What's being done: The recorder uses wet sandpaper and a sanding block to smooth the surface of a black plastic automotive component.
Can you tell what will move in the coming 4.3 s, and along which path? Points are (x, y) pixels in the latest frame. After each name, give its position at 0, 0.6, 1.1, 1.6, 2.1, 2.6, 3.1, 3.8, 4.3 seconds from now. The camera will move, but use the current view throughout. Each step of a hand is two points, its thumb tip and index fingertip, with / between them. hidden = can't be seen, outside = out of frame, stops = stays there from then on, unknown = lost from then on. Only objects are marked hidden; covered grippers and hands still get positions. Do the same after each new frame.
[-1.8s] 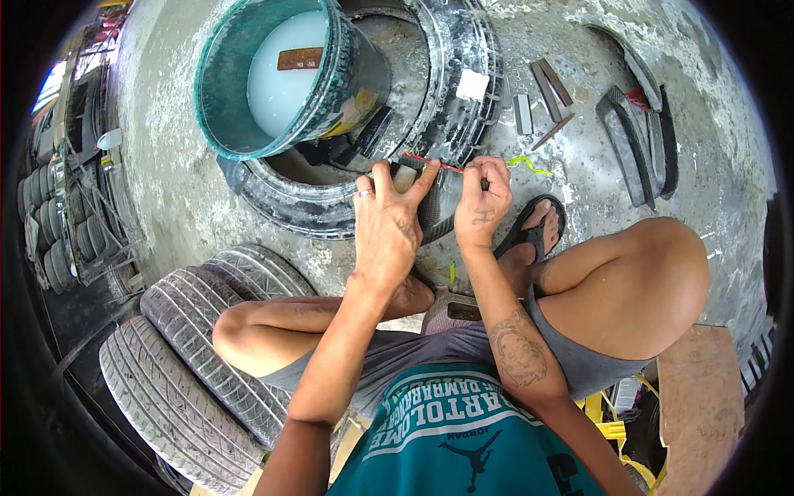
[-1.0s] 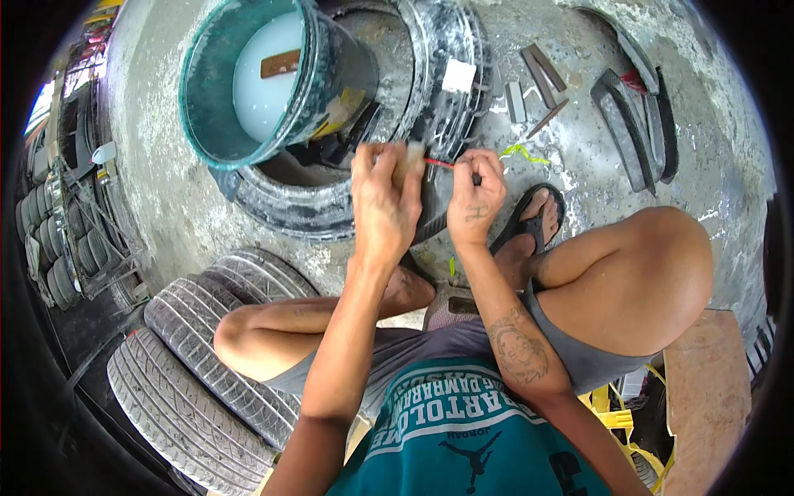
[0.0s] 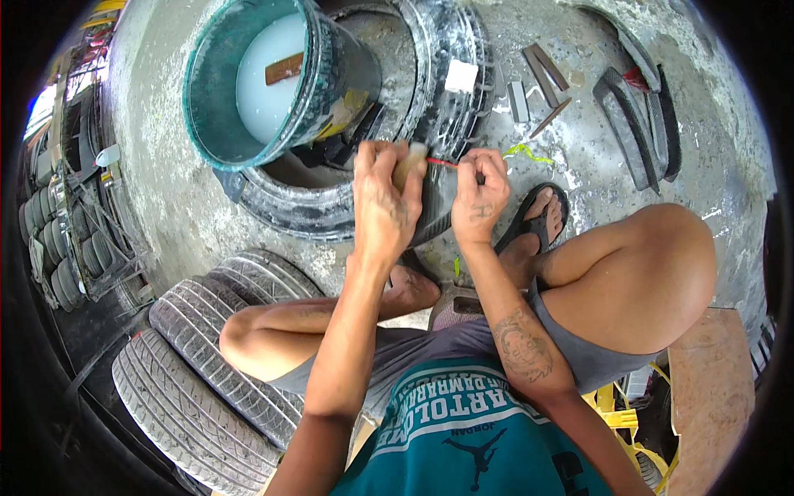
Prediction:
tan sanding block with sandpaper: (408, 167) (398, 179) (409, 179) (409, 176) (407, 174) (391, 180) (399, 195) (407, 195) (377, 179)
left hand: (416, 167)/(407, 153) (409, 175)/(397, 158) (417, 177)/(408, 161) (417, 170)/(406, 155) (418, 176)/(405, 159) (389, 205)/(429, 159) (411, 198)/(381, 169) (415, 198)/(399, 176) (381, 201)/(396, 153)
right hand: (462, 164)/(464, 175) (465, 163)/(466, 172) (460, 162)/(463, 173) (465, 161)/(466, 171) (466, 161)/(466, 172) (475, 159)/(472, 168) (476, 160)/(477, 172) (474, 166)/(477, 181) (480, 159)/(476, 169)

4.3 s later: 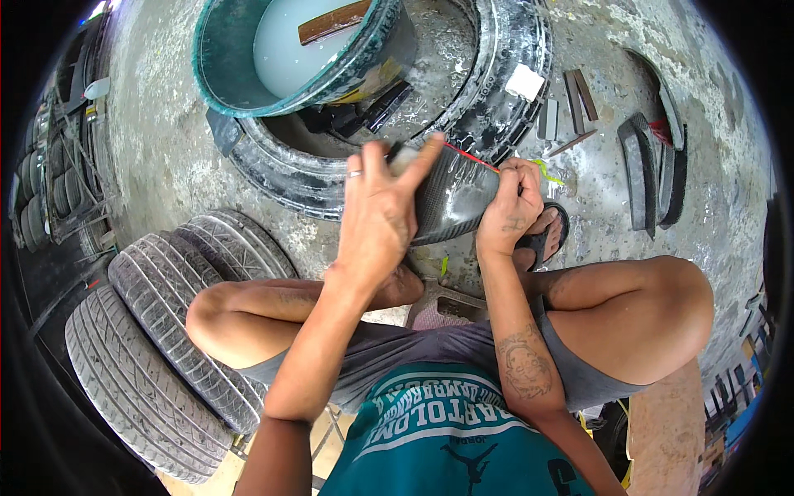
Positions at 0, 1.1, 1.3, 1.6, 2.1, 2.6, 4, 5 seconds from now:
black plastic panel with red edge: (449, 192) (450, 180) (451, 187) (458, 182) (480, 188) (480, 183) (471, 191) (452, 198)
tan sanding block with sandpaper: (402, 162) (440, 210) (418, 208) (435, 201) (461, 162) (462, 162) (458, 183) (439, 170)
left hand: (399, 187)/(431, 139) (449, 218)/(435, 188) (432, 212)/(408, 185) (448, 208)/(424, 175) (472, 170)/(456, 147) (471, 166)/(455, 144) (471, 186)/(455, 162) (454, 172)/(432, 155)
right hand: (509, 167)/(501, 175) (503, 164)/(501, 180) (505, 166)/(502, 178) (504, 168)/(499, 178) (499, 167)/(495, 178) (497, 162)/(494, 175) (494, 164)/(492, 174) (490, 162)/(488, 174)

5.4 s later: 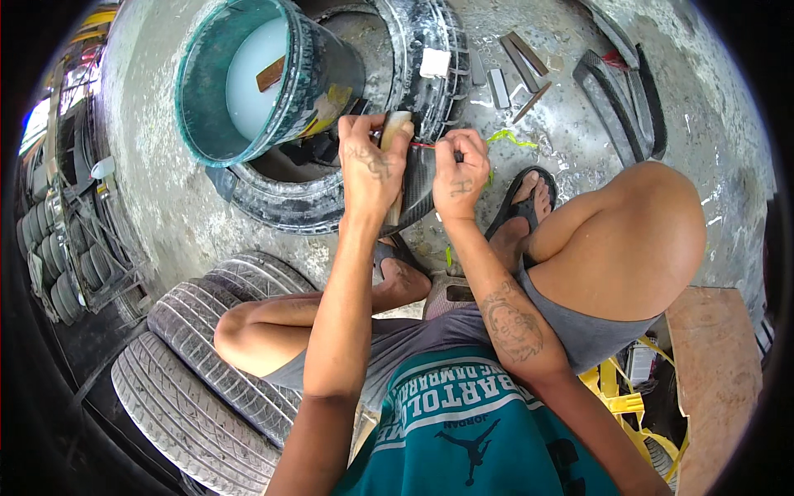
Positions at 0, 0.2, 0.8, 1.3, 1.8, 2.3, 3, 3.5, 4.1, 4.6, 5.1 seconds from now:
black plastic panel with red edge: (416, 184) (419, 180) (431, 182) (419, 180) (415, 180) (420, 182) (413, 181) (427, 167) stops
tan sanding block with sandpaper: (393, 136) (386, 167) (404, 154) (393, 175) (423, 135) (263, 80) (331, 135) (413, 181) (388, 190) (414, 194) (420, 203)
left hand: (405, 132)/(383, 125) (399, 157)/(378, 152) (417, 149)/(395, 138) (404, 181)/(388, 163) (431, 144)/(423, 126) (277, 74)/(267, 78) (345, 138)/(334, 119) (418, 193)/(411, 170) (394, 198)/(378, 169) (419, 189)/(402, 167) (424, 204)/(413, 187)
right hand: (440, 143)/(443, 154) (453, 144)/(454, 152) (449, 145)/(452, 153) (450, 142)/(454, 154) (449, 145)/(452, 154) (467, 145)/(464, 155) (488, 136)/(461, 153) (485, 130)/(455, 149) (461, 128)/(461, 153) (484, 117)/(448, 139) (489, 118)/(451, 139)

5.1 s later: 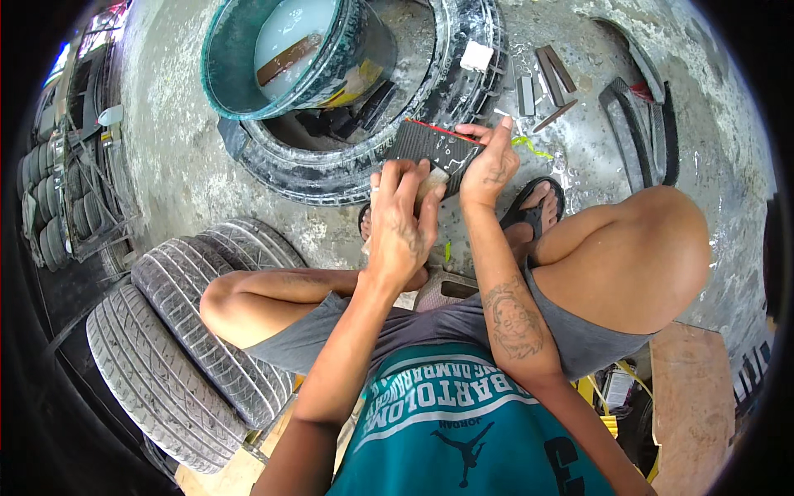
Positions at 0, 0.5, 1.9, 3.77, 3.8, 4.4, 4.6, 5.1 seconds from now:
tan sanding block with sandpaper: (431, 187) (434, 182) (428, 167) (434, 163) (432, 172) (398, 164) (443, 168) (455, 152)
left hand: (435, 189)/(426, 170) (439, 183)/(427, 166) (435, 167)/(425, 153) (431, 180)/(435, 153) (431, 181)/(435, 154) (407, 165)/(395, 138) (443, 177)/(440, 152) (456, 164)/(450, 136)

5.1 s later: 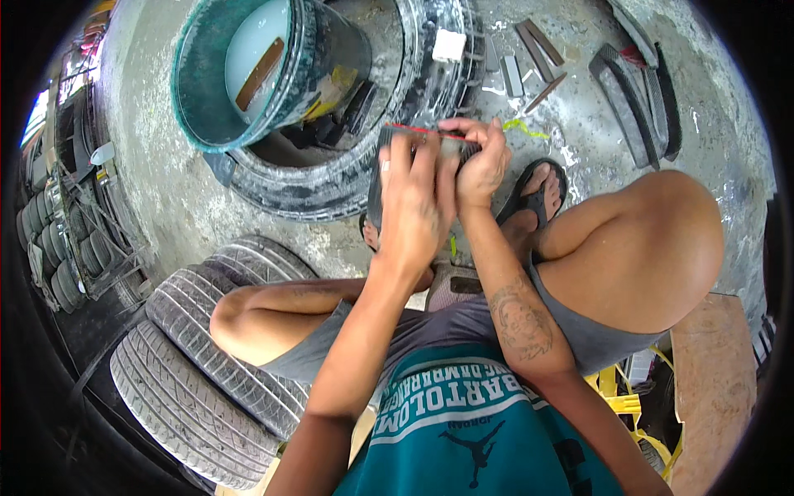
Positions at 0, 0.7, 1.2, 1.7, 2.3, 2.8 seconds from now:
black plastic panel with red edge: (431, 155) (437, 163) (451, 155) (453, 156) (440, 159) (441, 163)
tan sanding block with sandpaper: (445, 154) (407, 133) (423, 147) (431, 165) (404, 160) (410, 125)
left hand: (448, 166)/(438, 138) (419, 124)/(396, 118) (439, 141)/(409, 132) (443, 157)/(424, 152) (420, 148)/(393, 146) (422, 117)/(399, 111)

